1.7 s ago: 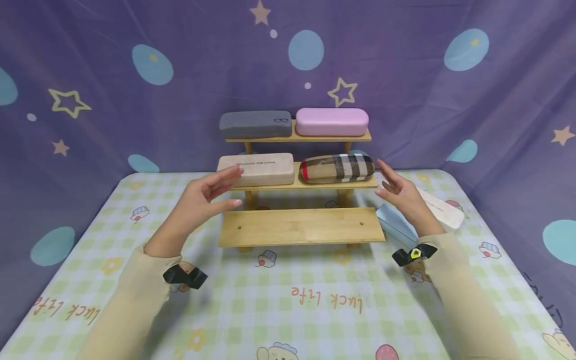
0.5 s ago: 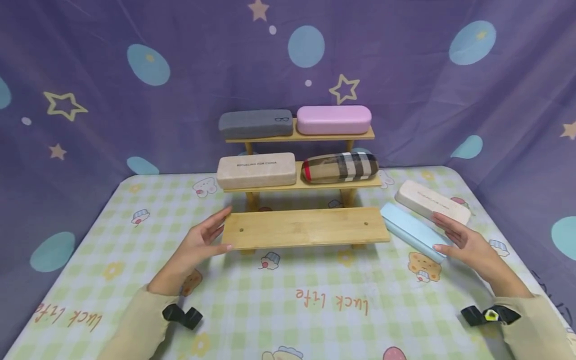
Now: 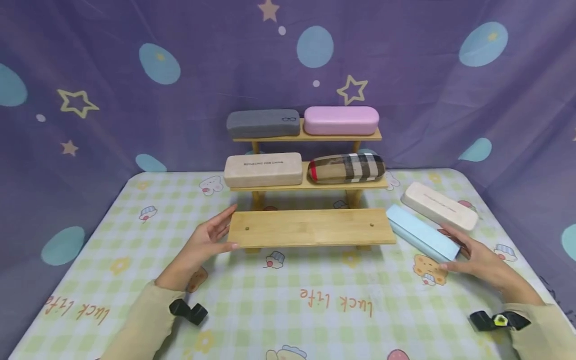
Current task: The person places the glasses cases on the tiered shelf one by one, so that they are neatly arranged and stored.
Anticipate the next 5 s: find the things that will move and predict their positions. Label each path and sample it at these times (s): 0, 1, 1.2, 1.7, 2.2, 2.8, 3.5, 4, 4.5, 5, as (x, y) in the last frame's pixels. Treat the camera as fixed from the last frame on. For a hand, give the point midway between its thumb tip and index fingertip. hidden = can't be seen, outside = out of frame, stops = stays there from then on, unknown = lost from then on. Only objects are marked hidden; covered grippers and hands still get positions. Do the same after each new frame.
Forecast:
light blue glasses case: (423, 234) (425, 232) (427, 232) (443, 224) (429, 213) (354, 220) (284, 225) (269, 226) stops
right hand: (434, 244) (435, 244) (438, 244) (456, 235) (447, 223) (374, 223) (304, 223) (289, 224) (288, 225) (319, 222)

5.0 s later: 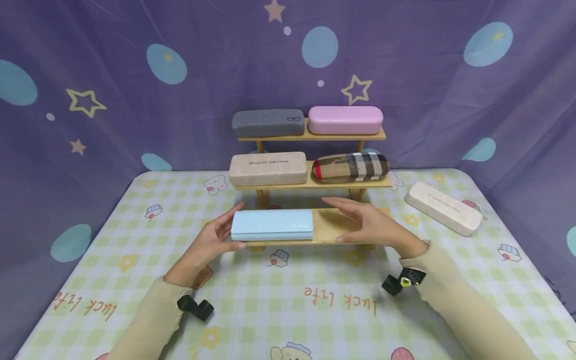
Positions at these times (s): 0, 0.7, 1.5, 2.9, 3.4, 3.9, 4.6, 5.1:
cream white glasses case: (444, 208) (444, 208) (444, 208) (444, 207) (446, 209) (450, 201) (441, 195) (402, 206)
right hand: (323, 220) (436, 224) (457, 206) (453, 214) (456, 214) (461, 208) (459, 204) (417, 209)

